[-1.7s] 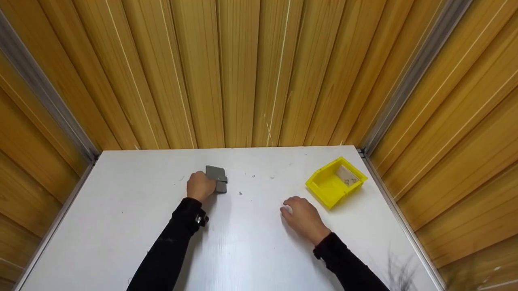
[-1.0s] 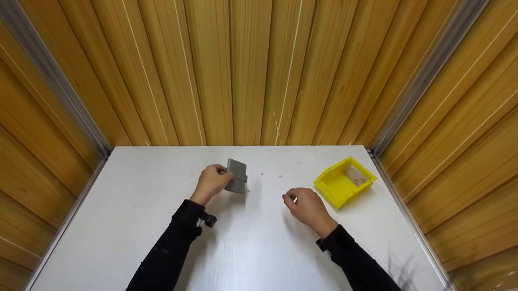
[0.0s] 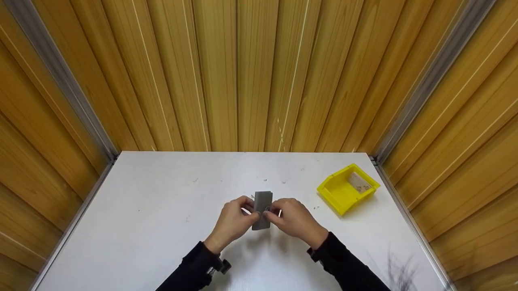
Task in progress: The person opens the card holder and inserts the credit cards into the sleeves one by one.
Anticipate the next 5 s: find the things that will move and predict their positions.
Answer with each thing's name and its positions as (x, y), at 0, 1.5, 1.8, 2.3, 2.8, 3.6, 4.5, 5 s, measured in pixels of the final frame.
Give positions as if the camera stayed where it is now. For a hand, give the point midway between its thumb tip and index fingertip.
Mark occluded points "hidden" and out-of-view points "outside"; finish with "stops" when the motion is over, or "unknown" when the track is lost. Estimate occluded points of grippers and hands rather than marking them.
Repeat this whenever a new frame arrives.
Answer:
grey card holder: (262, 209) (263, 202) (259, 205) (259, 211) (262, 214) (263, 220) (270, 220) (271, 217)
right hand: (272, 218) (281, 210) (287, 214) (284, 213) (280, 210) (278, 219) (283, 219) (287, 215)

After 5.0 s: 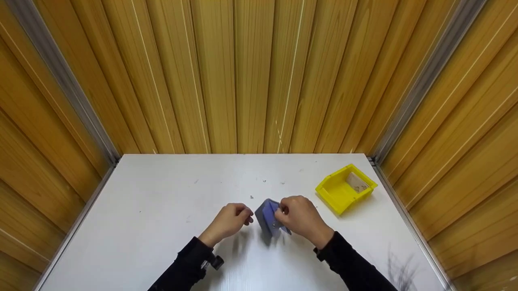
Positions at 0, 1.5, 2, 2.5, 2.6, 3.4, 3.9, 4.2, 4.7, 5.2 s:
grey card holder: (270, 217) (264, 228) (262, 229) stops
left hand: (255, 218) (249, 221) (247, 221) (245, 222) (244, 223) (243, 225) (243, 225) (244, 234) stops
right hand: (285, 215) (290, 219) (287, 223) (285, 223) (284, 224) (285, 226) (283, 223) stops

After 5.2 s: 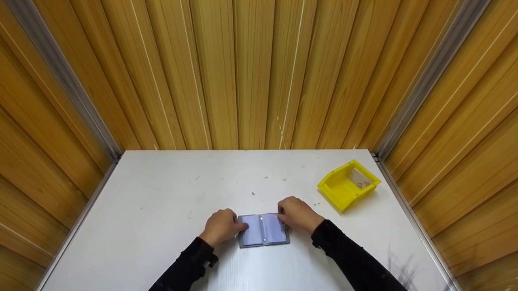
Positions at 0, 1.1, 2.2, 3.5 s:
right hand: (284, 220) (274, 214) (257, 216) (284, 222)

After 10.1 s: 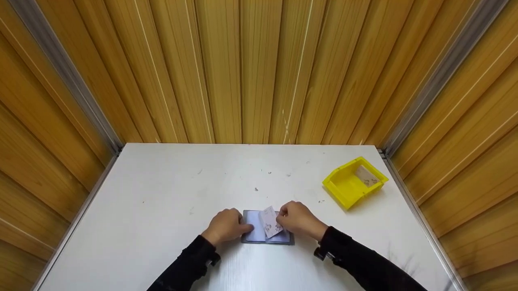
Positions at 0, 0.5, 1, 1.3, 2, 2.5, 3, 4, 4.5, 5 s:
pale patterned credit card: (270, 222) (268, 223) (263, 225) (261, 225) stops
right hand: (284, 225) (281, 227) (278, 229) (277, 230) (274, 231) (273, 232) (271, 231) (291, 221) stops

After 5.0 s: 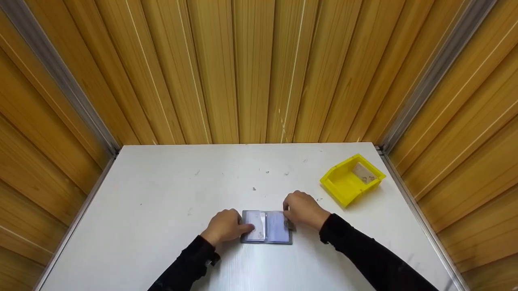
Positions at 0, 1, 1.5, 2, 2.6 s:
right hand: (290, 217) (285, 217) (279, 213) (273, 211) (264, 212)

